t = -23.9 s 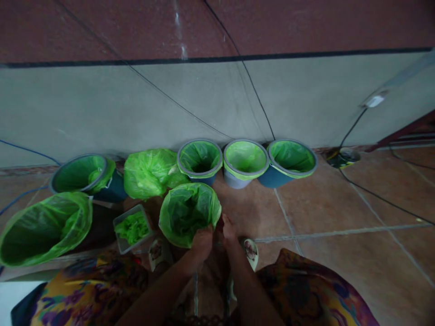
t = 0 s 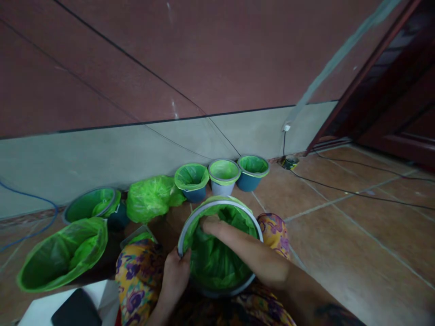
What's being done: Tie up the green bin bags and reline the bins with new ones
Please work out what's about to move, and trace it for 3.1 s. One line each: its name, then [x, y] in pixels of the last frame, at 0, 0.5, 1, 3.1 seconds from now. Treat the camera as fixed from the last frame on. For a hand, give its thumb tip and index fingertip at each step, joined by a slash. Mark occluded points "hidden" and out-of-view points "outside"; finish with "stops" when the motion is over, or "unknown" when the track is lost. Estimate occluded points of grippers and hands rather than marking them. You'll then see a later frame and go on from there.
small bin: [220, 251] [214, 245] [213, 245] [204, 221]
green bin bag: [219, 254] [212, 245] [214, 235] [204, 220]
grey bin rim ring: [220, 247] [213, 242] [213, 243] [204, 220]
left hand: [190, 248]/[192, 249] [185, 247]/[187, 249] [185, 247]/[186, 249] [181, 219]/[181, 218]

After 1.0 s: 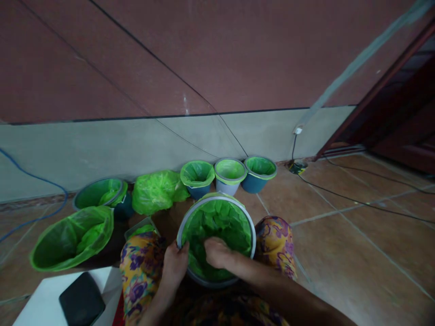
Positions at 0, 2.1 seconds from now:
small bin: [216, 244] [207, 219]
green bin bag: [217, 234] [206, 217]
grey bin rim ring: [216, 241] [206, 217]
left hand: [189, 243]/[189, 245] [185, 215]/[184, 213]
right hand: [211, 257]/[205, 256] [227, 209]/[228, 208]

